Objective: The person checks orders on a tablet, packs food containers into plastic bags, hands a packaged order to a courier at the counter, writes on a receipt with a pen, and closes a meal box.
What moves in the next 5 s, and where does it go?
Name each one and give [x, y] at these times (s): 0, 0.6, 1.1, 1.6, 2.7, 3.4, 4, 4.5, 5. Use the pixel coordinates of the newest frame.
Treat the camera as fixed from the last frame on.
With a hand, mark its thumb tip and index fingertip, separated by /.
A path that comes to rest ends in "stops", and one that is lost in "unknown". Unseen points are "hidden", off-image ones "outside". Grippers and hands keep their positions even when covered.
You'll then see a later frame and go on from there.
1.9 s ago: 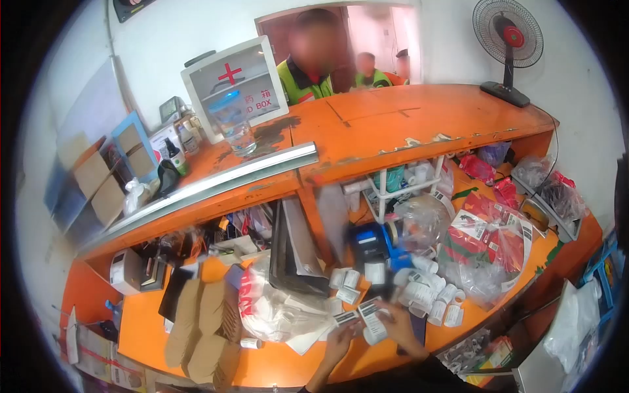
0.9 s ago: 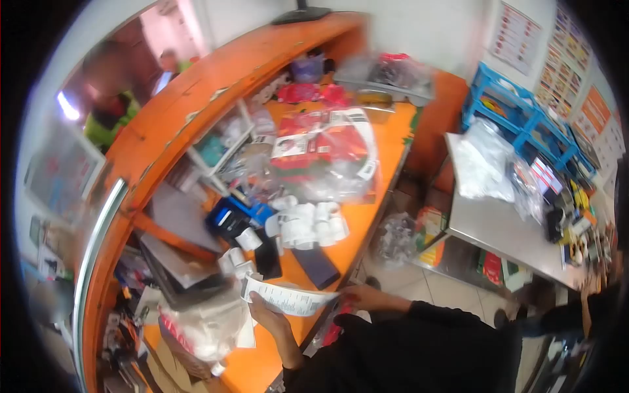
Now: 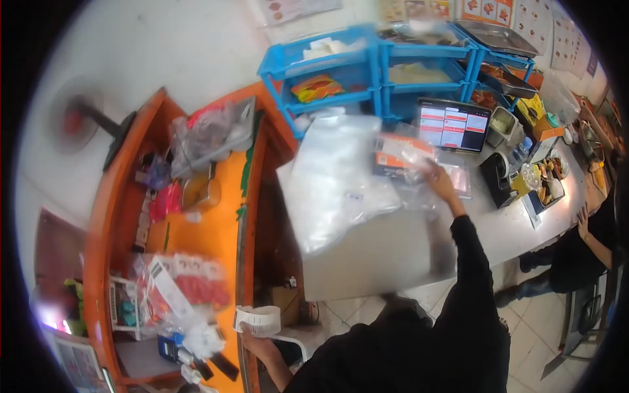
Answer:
bunch of printed receipts: [258, 320] [275, 292] [276, 293] [286, 299] [307, 297] [309, 286] [311, 288] stops
left hand: [240, 326]/[241, 315] [263, 293]/[255, 288] [264, 297]/[255, 292] [273, 301]/[271, 295] [294, 299]/[292, 292] [297, 287]/[296, 282] [298, 289]/[297, 284] [299, 290]/[300, 285] [301, 289]/[304, 286]
right hand: [425, 172]/[429, 160] [440, 160]/[443, 148] [457, 126]/[467, 110] [459, 122]/[468, 102] [462, 137]/[468, 101] [479, 130]/[483, 104] [479, 123]/[483, 105] stops

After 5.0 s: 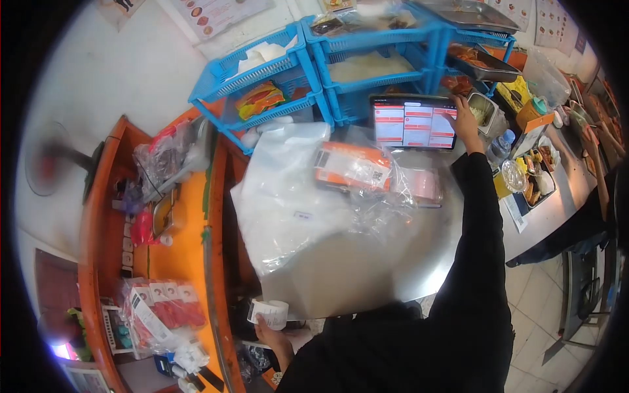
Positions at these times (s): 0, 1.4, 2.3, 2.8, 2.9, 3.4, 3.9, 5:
bunch of printed receipts: [269, 313] [272, 312] [264, 314] [235, 369] [229, 382] outside outside outside
left hand: [255, 316]/[260, 310] [259, 314]/[262, 308] [257, 323]/[261, 317] [236, 373]/[240, 365] [227, 384]/[230, 377] outside outside outside
right hand: [444, 114]/[451, 95] [444, 133]/[452, 95] [434, 114]/[443, 82] [194, 321]/[187, 317] [201, 362]/[197, 359] outside outside/[162, 390] [175, 392]/[168, 383]

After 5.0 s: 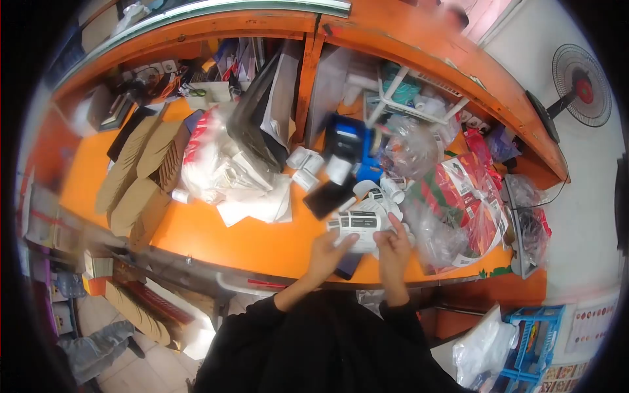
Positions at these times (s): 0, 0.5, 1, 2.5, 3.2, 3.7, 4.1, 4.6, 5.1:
bunch of printed receipts: [356, 228] [349, 224] [357, 225] [291, 199] [270, 210] [320, 212] [328, 222] [317, 231] [310, 222]
curled printed receipt: [338, 170] [338, 170] [338, 170] [338, 170] [341, 180] [351, 198] [366, 194] [333, 229] [357, 208]
left hand: [352, 236]/[354, 232] [353, 234]/[351, 227] [345, 238]/[349, 234] [296, 207]/[290, 196] [275, 215]/[269, 203] [324, 219]/[318, 203] [338, 233]/[334, 218] [320, 241]/[320, 228] [316, 241]/[317, 229]
right hand: [375, 236]/[386, 217] [367, 229]/[375, 227] [365, 232]/[374, 218] [363, 182]/[366, 175] [350, 187]/[344, 167] [354, 213]/[355, 177] [351, 202]/[398, 183] [341, 232]/[336, 195] [361, 225]/[359, 214]

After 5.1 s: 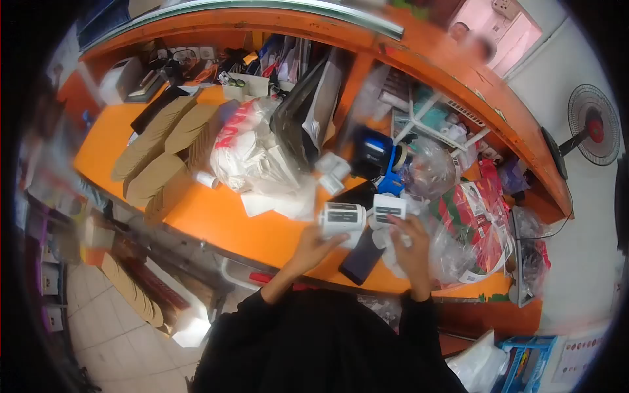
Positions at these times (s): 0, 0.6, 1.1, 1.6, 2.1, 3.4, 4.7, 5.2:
bunch of printed receipts: [342, 220] [350, 217] [353, 218] [351, 227] [349, 226] [308, 204] [318, 217] [337, 217]
curled printed receipt: [387, 212] [380, 220] [392, 223] [388, 235] [383, 248] hidden hidden hidden
left hand: [345, 238]/[347, 228] [349, 229]/[353, 227] [340, 220]/[353, 224] [356, 249]/[361, 240] [361, 253]/[364, 237] [300, 206]/[304, 202] [316, 225]/[319, 223] [326, 231]/[331, 231]
right hand: [390, 228]/[390, 217] [381, 234]/[387, 231] [384, 234]/[391, 222] [375, 248]/[388, 231] [373, 253]/[381, 249] [336, 180]/[332, 165] [363, 210]/[366, 200] [342, 227]/[344, 214]

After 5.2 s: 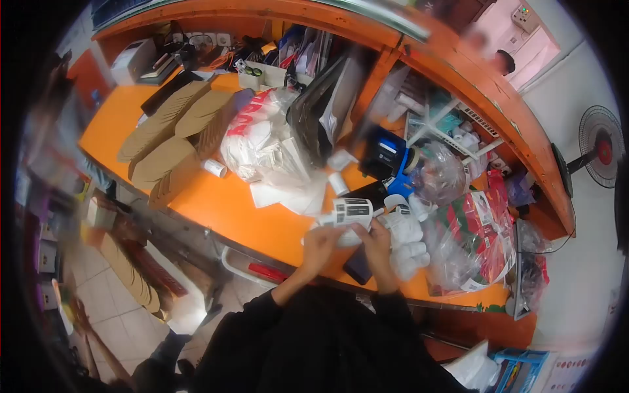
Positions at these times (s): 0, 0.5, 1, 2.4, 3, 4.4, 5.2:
bunch of printed receipts: [348, 215] [353, 216] [350, 220] [332, 211] [344, 218] [278, 200] [324, 202]
left hand: [336, 229]/[340, 229] [334, 225]/[335, 229] [347, 236]/[345, 230] [326, 213]/[329, 201] [339, 236]/[343, 226] [280, 204]/[279, 195] [312, 201]/[317, 195]
right hand: [352, 226]/[355, 213] [358, 223]/[361, 214] [355, 226]/[363, 213] [353, 231]/[347, 220] [389, 238]/[389, 224] [348, 177]/[349, 169] [343, 226]/[341, 209]

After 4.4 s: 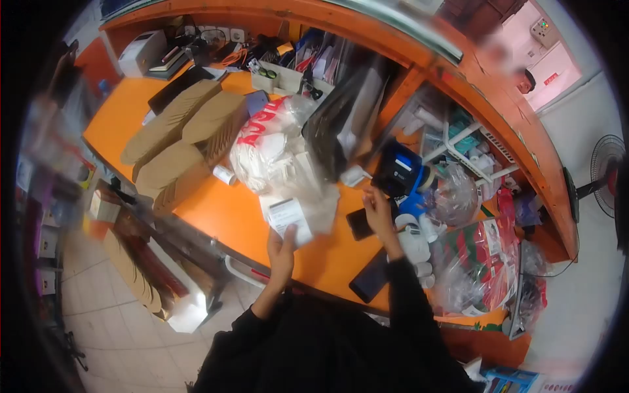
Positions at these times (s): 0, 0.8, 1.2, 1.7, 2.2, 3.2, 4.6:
bunch of printed receipts: [289, 220] [336, 224] [339, 239] [366, 251] [371, 250] [346, 242] [309, 247]
dark blue smartphone: [371, 277] [371, 277] [371, 277] [371, 277] [371, 277] [371, 277] [318, 274]
left hand: [292, 226]/[291, 215] [325, 225]/[331, 217] [336, 244]/[341, 235] [355, 268]/[358, 265] [348, 263]/[351, 253] [344, 259]/[329, 234] [222, 175]/[206, 163]
right hand: [362, 196]/[363, 188] [354, 252]/[354, 234] [391, 258]/[390, 244] [373, 268]/[375, 259] [387, 268]/[390, 258] [352, 261]/[353, 249] [330, 290]/[326, 259]

